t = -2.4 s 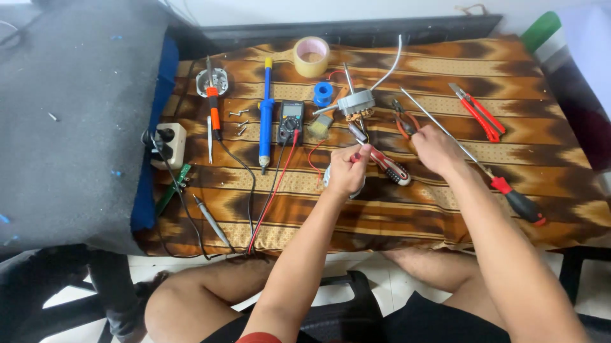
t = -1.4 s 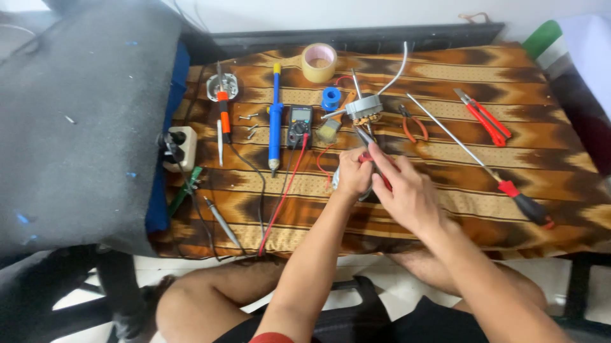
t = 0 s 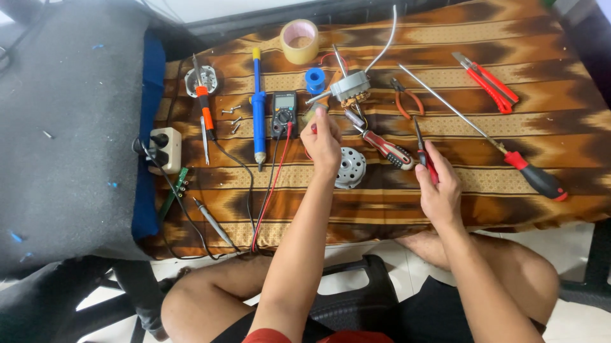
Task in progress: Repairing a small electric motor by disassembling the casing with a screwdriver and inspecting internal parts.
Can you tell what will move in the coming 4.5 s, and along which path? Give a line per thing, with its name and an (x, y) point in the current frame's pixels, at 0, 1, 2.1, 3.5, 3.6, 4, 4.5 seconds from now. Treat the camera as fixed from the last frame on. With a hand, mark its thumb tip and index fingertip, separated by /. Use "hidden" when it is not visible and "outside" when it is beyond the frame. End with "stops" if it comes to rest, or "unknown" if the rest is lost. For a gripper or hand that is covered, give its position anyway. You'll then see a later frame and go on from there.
round perforated metal motor cover: (348, 168) (352, 169) (347, 155) stops
red-handled long-nose pliers: (425, 157) (431, 160) (427, 155) (425, 153) (420, 157) (353, 129) (353, 134)
small thin red screwdriver: (314, 128) (335, 162) hidden (334, 121) (342, 128) (353, 133) (345, 128)
left hand: (318, 108)/(333, 135) (358, 190)/(339, 148) (310, 93)/(328, 122) (347, 106)/(349, 132) (358, 109)/(353, 135) (366, 118)/(356, 142) (366, 122)/(358, 142)
right hand: (420, 165)/(427, 143) (422, 165)/(433, 147) (418, 165)/(429, 146) (416, 165)/(428, 146) (415, 166)/(426, 145) (367, 149)/(361, 121) (362, 151)/(349, 130)

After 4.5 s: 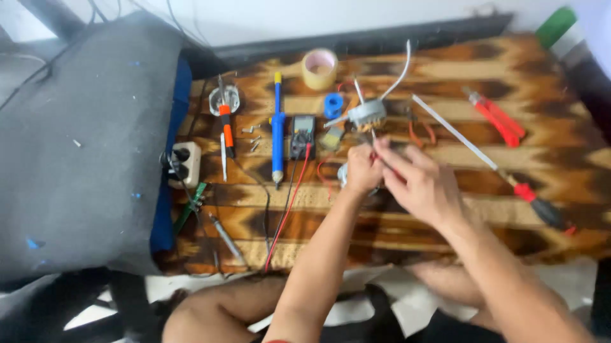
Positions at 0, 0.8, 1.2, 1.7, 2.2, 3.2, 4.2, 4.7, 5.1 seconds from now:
stars-and-stripes handled screwdriver: (401, 178) (401, 178) (396, 180) (444, 176) (452, 150) (411, 176) (407, 179) (590, 183) (576, 132)
red-handled long-nose pliers: (384, 160) (436, 145) (432, 175) stops
small thin red screwdriver: (362, 155) (349, 148) (343, 148) (347, 148) (365, 153) (351, 144) (359, 155) (378, 162) (380, 161)
left hand: (383, 150)/(374, 168) (360, 136)/(360, 157) (357, 134)/(356, 158) (361, 135)/(359, 157) (376, 140)/(364, 161) (362, 129)/(363, 154) (370, 142)/(374, 164) (391, 149)/(378, 170) (390, 147)/(379, 167)
right hand: (382, 177)/(372, 156) (431, 157)/(436, 129) (396, 190)/(404, 172) (426, 175)/(440, 168) (453, 194)/(464, 159) (413, 190)/(418, 172) (406, 193)/(412, 173) (502, 205)/(571, 168) (540, 177)/(605, 109)

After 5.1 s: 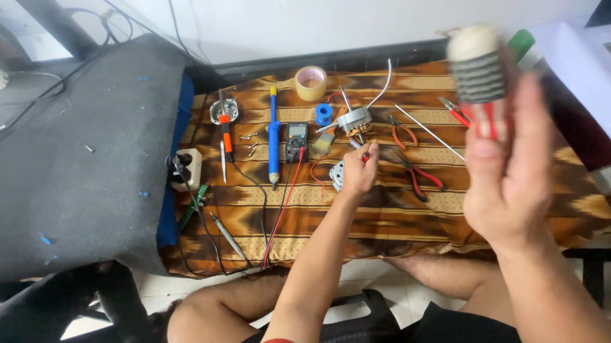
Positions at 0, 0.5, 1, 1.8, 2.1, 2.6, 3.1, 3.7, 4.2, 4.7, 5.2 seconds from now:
round perforated metal motor cover: (343, 176) (343, 176) (343, 176) (343, 176) (343, 176) (344, 166) (347, 176) (356, 175) (357, 173) (352, 172) (351, 173)
stars-and-stripes handled screwdriver: (483, 95) (439, 101) (413, 127) (398, 153) (407, 161) (407, 161) (407, 161) (405, 165) (401, 168) (390, 169) (382, 158)
small thin red screwdriver: (367, 156) (368, 155) (360, 154) (342, 146) (376, 161) (416, 146) (413, 146) stops
left hand: (375, 143)/(366, 162) (375, 144)/(370, 163) (368, 142)/(366, 160) (343, 134)/(368, 144) (373, 150)/(377, 145) (327, 157)/(337, 153) (346, 178)/(338, 166) (354, 177)/(347, 167) (357, 176)/(348, 164) (353, 173)/(343, 165) (351, 173)/(342, 166)
right hand: (484, 146)/(524, 89) (447, 144)/(459, 99) (418, 158)/(424, 123) (399, 168)/(385, 154) (413, 167)/(401, 158) (422, 166)/(420, 162) (424, 166)/(421, 163) (411, 173)/(399, 160) (409, 172)/(399, 163) (384, 184)/(376, 169) (381, 178)/(369, 164)

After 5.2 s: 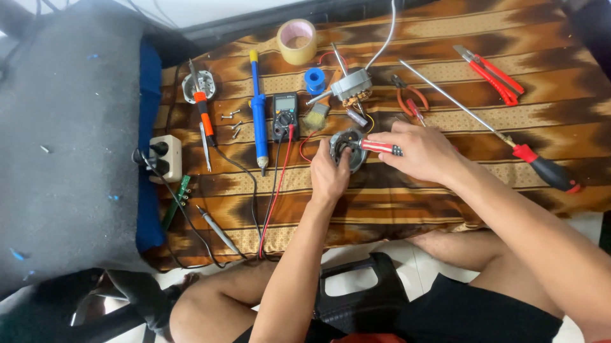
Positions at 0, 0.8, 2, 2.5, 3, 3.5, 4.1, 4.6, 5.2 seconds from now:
round perforated metal motor cover: (347, 151) (350, 151) (346, 149) (344, 146) (342, 143) (342, 145) (339, 140) stops
stars-and-stripes handled screwdriver: (379, 148) (383, 157) (372, 151) (361, 140) (345, 144) (350, 153) (343, 140) (352, 141) (340, 144)
right hand: (383, 156)/(369, 140) (377, 156)/(366, 141) (375, 156)/(364, 144) (367, 143)/(357, 138) (364, 152)/(358, 143) (363, 151)/(357, 142) (365, 148)/(359, 141) (364, 144)/(360, 139) (360, 159)/(353, 146)

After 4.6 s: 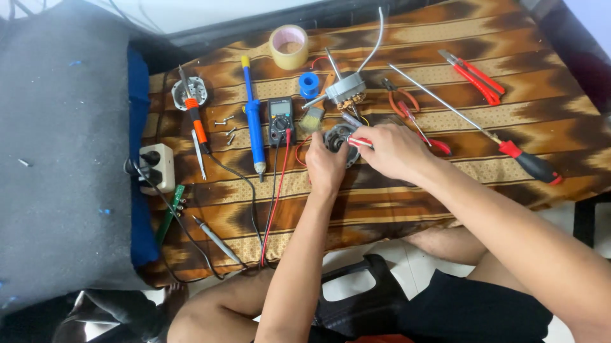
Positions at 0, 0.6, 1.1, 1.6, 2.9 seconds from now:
stars-and-stripes handled screwdriver: (360, 143) (352, 149) (381, 151) (389, 156) (371, 145)
left hand: (346, 143)/(328, 135) (344, 143)/(328, 137) (333, 136)/(325, 130) (330, 149)/(317, 137) (336, 149)/(328, 137)
right hand: (361, 148)/(356, 142) (357, 163)/(350, 150) (383, 157)/(380, 140) (387, 162)/(387, 144) (372, 150)/(359, 140)

